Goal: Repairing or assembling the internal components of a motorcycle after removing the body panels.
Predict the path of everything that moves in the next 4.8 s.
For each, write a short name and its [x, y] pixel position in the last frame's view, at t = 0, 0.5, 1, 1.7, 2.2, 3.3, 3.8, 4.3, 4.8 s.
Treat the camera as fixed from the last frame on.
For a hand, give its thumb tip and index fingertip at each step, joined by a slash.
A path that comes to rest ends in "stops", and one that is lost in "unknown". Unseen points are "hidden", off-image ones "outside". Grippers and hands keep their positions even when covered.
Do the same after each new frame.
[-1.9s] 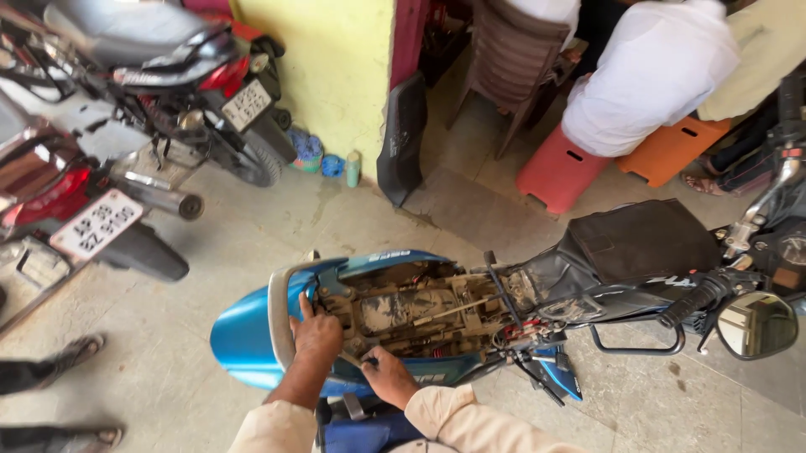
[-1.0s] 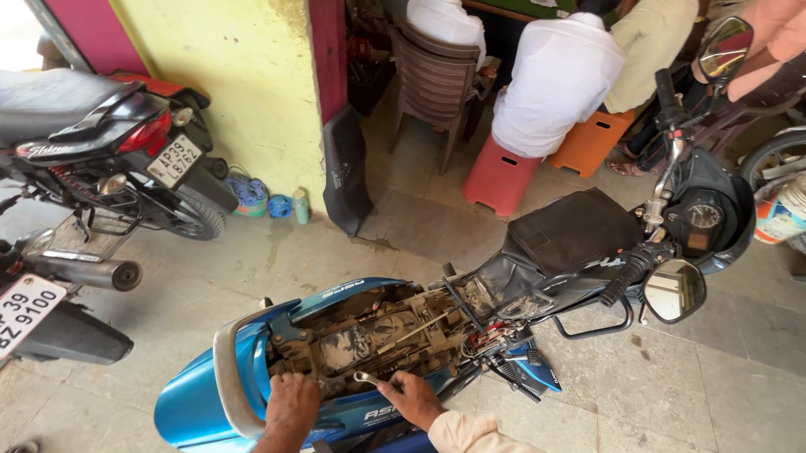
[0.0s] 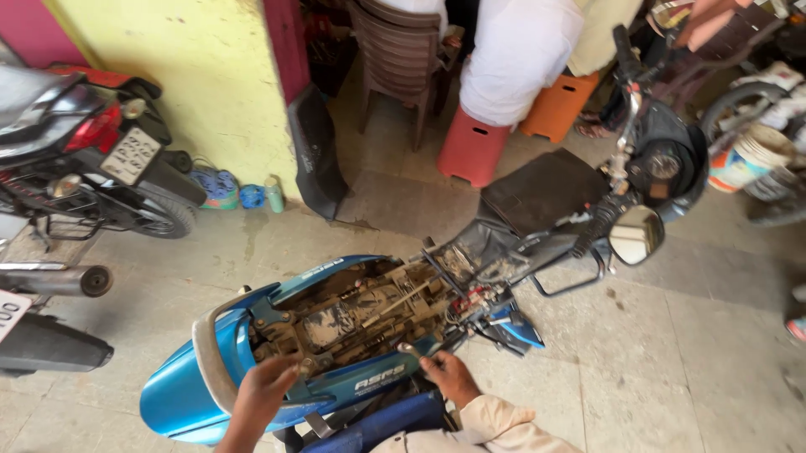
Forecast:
metal ring spanner: [412, 352] [510, 411] outside [588, 450] outside hidden hidden hidden hidden
right hand: [423, 361]/[428, 370] [512, 419]/[518, 438] outside outside outside unknown

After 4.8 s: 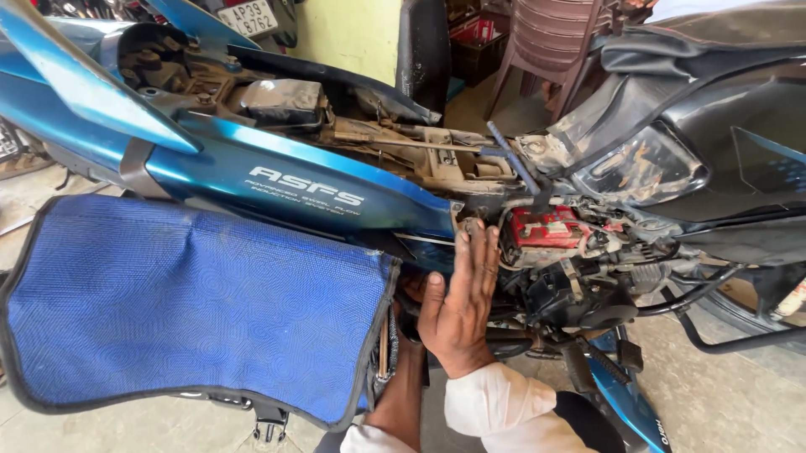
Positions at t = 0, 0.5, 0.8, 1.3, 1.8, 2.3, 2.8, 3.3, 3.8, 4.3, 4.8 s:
blue Hero side panel: [620, 395] [620, 395] [620, 395] [620, 395] [620, 395] [620, 395] [609, 387] [614, 407] [633, 414] [761, 452] [645, 298]
left hand: [399, 288]/[415, 271] [408, 289]/[430, 279] [402, 288]/[420, 275] [374, 290]/[396, 265] [350, 280]/[362, 265] [433, 369]/[412, 343] [425, 355]/[411, 345] [407, 364]/[394, 350] unknown
right hand: [440, 272]/[467, 234] [446, 236]/[467, 188] [441, 222]/[457, 170] [426, 208]/[442, 155] [544, 348]/[567, 321] [574, 288]/[622, 267] [646, 435]/[639, 452] outside outside outside outside

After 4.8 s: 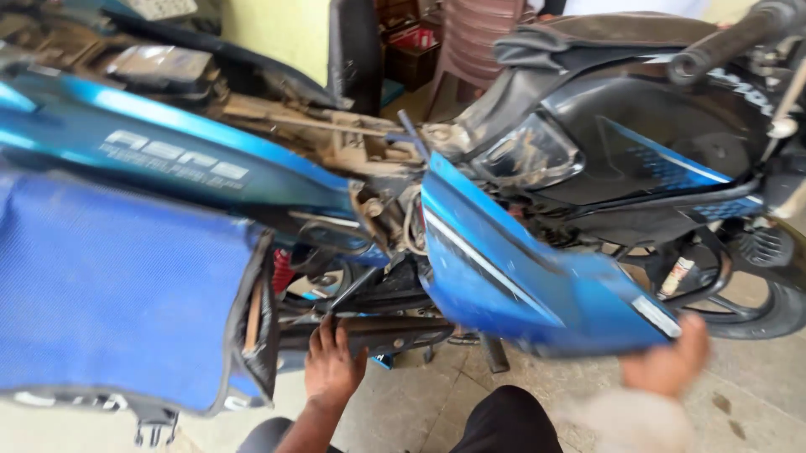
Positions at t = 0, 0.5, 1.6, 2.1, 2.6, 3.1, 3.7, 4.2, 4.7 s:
blue Hero side panel: [535, 279] [495, 244] [469, 252] [462, 257] [453, 284] [422, 377] [398, 269] [466, 251] [448, 257]
ribbed kick-start lever: [529, 265] [529, 265] [529, 265] [529, 265] [529, 265] [529, 265] [456, 367] [429, 385] [429, 385]
left hand: [365, 351]/[343, 317] [368, 350]/[343, 319] [384, 315]/[331, 283] [405, 280]/[381, 253] [409, 293]/[379, 262] [354, 362]/[364, 350] [342, 304]/[357, 288] [409, 282]/[395, 266] [391, 280]/[364, 263]
right hand: [700, 322]/[677, 301] [621, 238]/[608, 237] [595, 253]/[588, 244] [573, 264]/[577, 255] [538, 355]/[547, 329] [568, 385]/[552, 347] [505, 373]/[503, 354] [536, 281]/[539, 262] [502, 299]/[510, 280]

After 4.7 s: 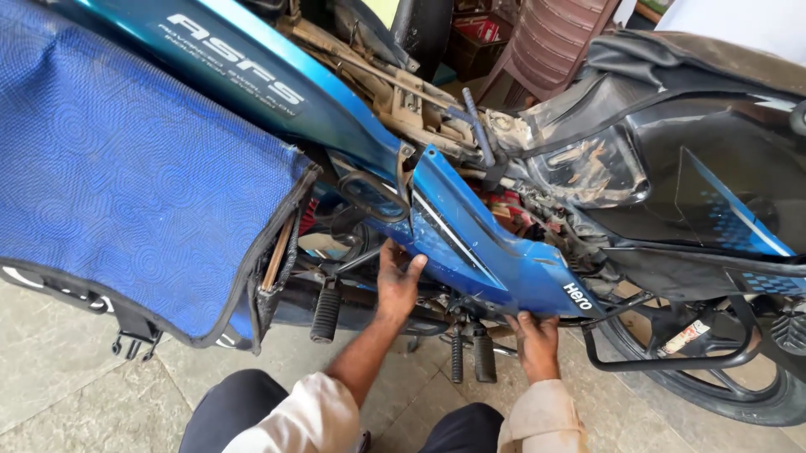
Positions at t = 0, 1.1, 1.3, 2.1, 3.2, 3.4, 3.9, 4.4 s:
blue Hero side panel: [485, 252] [442, 233] [448, 238] [447, 241] [472, 228] [474, 233] [432, 222] [425, 209]
ribbed kick-start lever: [457, 357] [457, 357] [457, 357] [457, 357] [544, 287] [548, 284] hidden hidden
left hand: [424, 257]/[400, 234] [392, 259]/[386, 236] [391, 263]/[388, 242] [388, 267]/[387, 249] [414, 257]/[404, 234] [415, 259]/[406, 239] [420, 276]/[404, 239] [418, 267]/[403, 234]
right hand: [523, 309]/[535, 293] [562, 263]/[549, 255] [561, 266]/[547, 262] [562, 266]/[555, 267] [555, 294]/[571, 286] [560, 286]/[575, 284] [415, 90]/[428, 93] [412, 99]/[430, 100]

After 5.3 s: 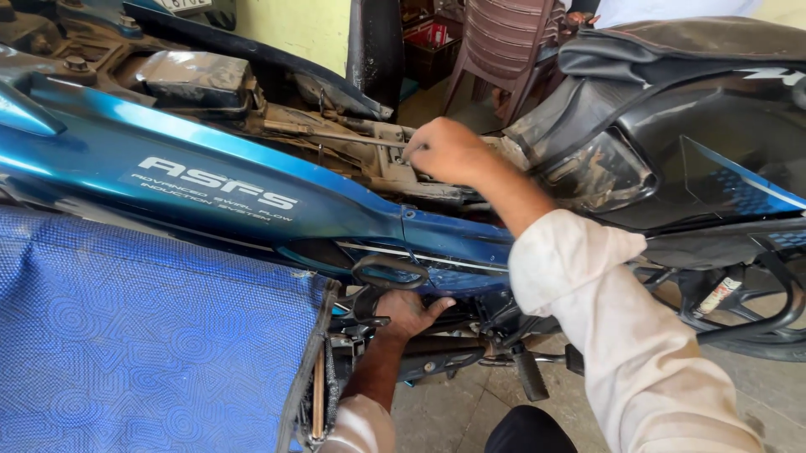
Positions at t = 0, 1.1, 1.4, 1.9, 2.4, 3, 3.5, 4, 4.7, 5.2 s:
blue Hero side panel: [466, 249] [488, 258] [553, 281] stops
left hand: [455, 303]/[431, 270] [457, 306]/[426, 268] [447, 317]/[418, 291] [429, 437]/[458, 439] [372, 437]/[366, 440] [406, 397]/[399, 401] [410, 396]/[403, 400] [422, 391]/[412, 394] [427, 384]/[414, 379] [428, 384]/[412, 376]
right hand: [414, 153]/[407, 151] [537, 290]/[524, 284] [487, 409]/[480, 413] outside [578, 334]/[577, 328] [591, 294]/[586, 293] [544, 306]/[550, 308] [570, 294]/[571, 290] [441, 242]/[440, 229] [423, 232]/[425, 223]

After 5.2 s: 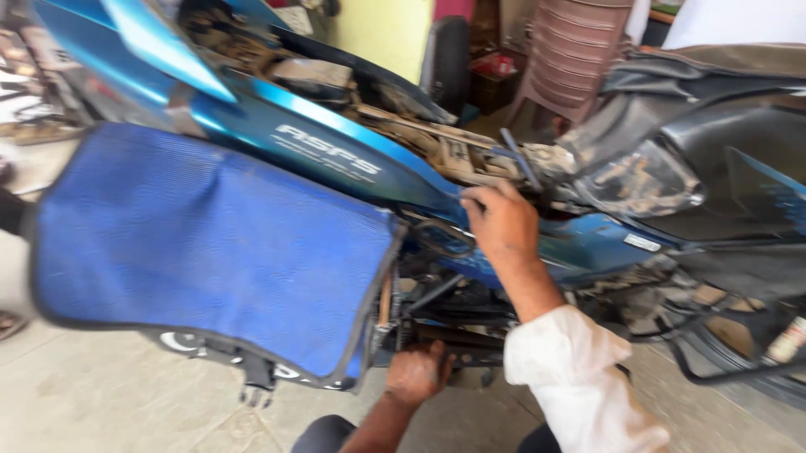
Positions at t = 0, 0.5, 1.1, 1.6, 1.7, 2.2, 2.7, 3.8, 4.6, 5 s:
blue Hero side panel: [567, 252] [567, 252] [567, 252] [567, 252] [567, 252] [567, 252] [487, 246] [486, 252] [493, 255] [496, 257]
left hand: [451, 357]/[437, 349] [451, 356]/[437, 350] [448, 352]/[436, 343] [513, 353]/[498, 336] [513, 312]/[496, 289] [520, 251]/[510, 230] [476, 305]/[424, 271] [486, 302]/[460, 265] stops
right hand: [463, 201]/[466, 193] [462, 193]/[476, 207] [458, 194]/[474, 200] [455, 195]/[468, 193] [463, 194]/[474, 193] [518, 345]/[513, 341] [536, 308]/[537, 301] [557, 302]/[555, 302] stops

